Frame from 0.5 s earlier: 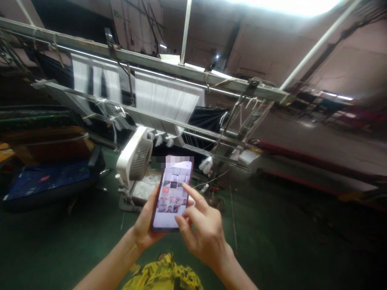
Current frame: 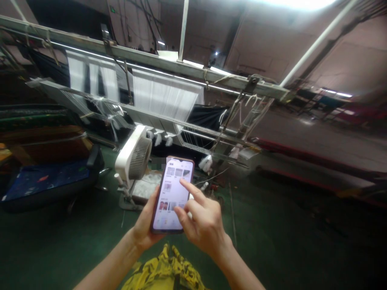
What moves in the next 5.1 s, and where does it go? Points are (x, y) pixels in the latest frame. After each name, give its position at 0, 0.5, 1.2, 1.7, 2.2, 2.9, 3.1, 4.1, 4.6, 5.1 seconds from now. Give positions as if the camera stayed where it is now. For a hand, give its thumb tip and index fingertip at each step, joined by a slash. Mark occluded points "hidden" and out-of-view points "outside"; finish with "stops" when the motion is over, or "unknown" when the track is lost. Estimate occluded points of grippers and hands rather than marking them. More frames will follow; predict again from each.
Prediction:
smartphone in a red case: (173, 195) (175, 196) (173, 196) (174, 195) (171, 196) (172, 200) (171, 199) (167, 191) (166, 189) (166, 186)
left hand: (164, 189)/(179, 191) (166, 190)/(182, 191) (165, 190)/(187, 194) (165, 189)/(184, 189) (163, 191)/(179, 193) (164, 193)/(176, 196) (162, 193)/(180, 198) (157, 185)/(181, 186) (154, 183)/(187, 196) (155, 180)/(185, 187)
right hand: (179, 207)/(184, 217) (180, 199)/(185, 208) (192, 204)/(193, 216) (194, 220)/(187, 218) (187, 223)/(182, 215) (173, 209)/(171, 210) (172, 226)/(168, 226) (168, 236)/(165, 222) (161, 246)/(154, 235) (166, 236)/(159, 227)

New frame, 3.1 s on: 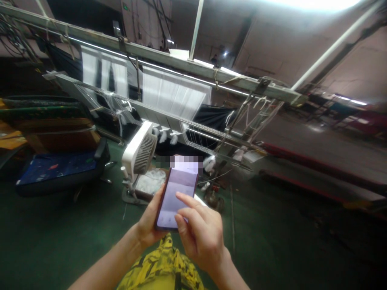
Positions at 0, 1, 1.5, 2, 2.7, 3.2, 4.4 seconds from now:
smartphone in a red case: (177, 193) (173, 185) (173, 183) stops
left hand: (168, 187)/(185, 193) (164, 179)/(187, 182) (161, 177)/(193, 192) (163, 174)/(191, 183) (165, 175)/(188, 176) (165, 174)/(187, 176) (164, 177)/(187, 179)
right hand: (180, 217)/(176, 217) (174, 227)/(171, 214) (168, 236)/(161, 224) (173, 227)/(166, 218) (171, 220)/(167, 209) (180, 220)/(175, 211) (176, 223)/(171, 210)

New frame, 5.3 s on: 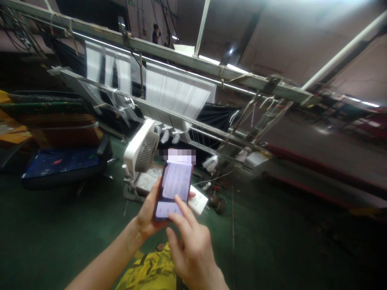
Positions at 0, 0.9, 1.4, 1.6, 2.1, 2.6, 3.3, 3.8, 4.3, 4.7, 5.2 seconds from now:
left hand: (164, 179)/(190, 184) (163, 181)/(195, 196) (164, 181)/(193, 190) (164, 180)/(196, 196) (163, 178)/(191, 184) (163, 177)/(191, 182) (164, 177)/(191, 182) (163, 178)/(189, 182) (162, 180)/(190, 187) (162, 181)/(192, 190) (162, 182)/(190, 190)
right hand: (171, 232)/(167, 217) (174, 247)/(165, 240) (176, 248)/(168, 240) (178, 244)/(170, 235) (177, 240)/(173, 244) (178, 233)/(174, 232) (179, 238)/(173, 237) (175, 230)/(172, 233) (177, 244)/(172, 243) (177, 247)/(170, 248) (178, 248)/(171, 250)

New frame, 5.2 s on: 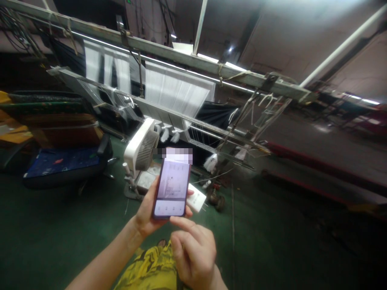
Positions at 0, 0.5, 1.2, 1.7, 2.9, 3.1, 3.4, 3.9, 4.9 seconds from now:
left hand: (162, 178)/(190, 185) (163, 179)/(186, 182) (162, 178)/(194, 196) (162, 177)/(192, 191) (164, 175)/(191, 185) (164, 175)/(191, 184) (166, 175)/(187, 177) (164, 175)/(193, 189) (163, 175)/(188, 178)
right hand: (178, 239)/(171, 242) (173, 230)/(170, 223) (164, 242)/(159, 231) (171, 234)/(165, 228) (173, 229)/(166, 223) (175, 228)/(168, 222) (180, 220)/(174, 212) (171, 230)/(165, 220) (181, 226)/(177, 227)

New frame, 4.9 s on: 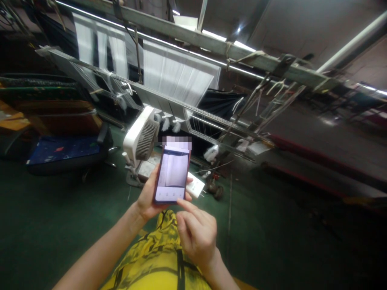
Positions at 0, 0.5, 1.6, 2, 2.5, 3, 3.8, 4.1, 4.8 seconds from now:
right hand: (180, 217)/(176, 217) (176, 215)/(172, 215) (176, 219)/(171, 218) (177, 220)/(171, 221) (176, 215)/(171, 212) (176, 214)/(171, 206) (165, 218)/(161, 209) (166, 217)/(161, 209) (173, 213)/(168, 206)

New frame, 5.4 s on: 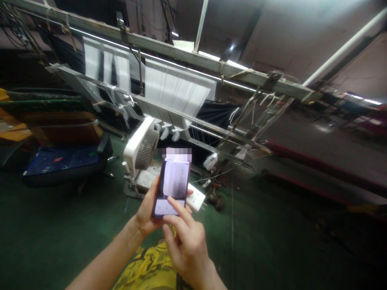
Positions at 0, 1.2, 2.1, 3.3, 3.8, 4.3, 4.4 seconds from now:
right hand: (168, 229)/(163, 221) (174, 226)/(167, 226) (180, 218)/(177, 210) (181, 229)/(177, 221) (176, 231)/(171, 222) (173, 229)/(167, 221) (172, 229)/(167, 221)

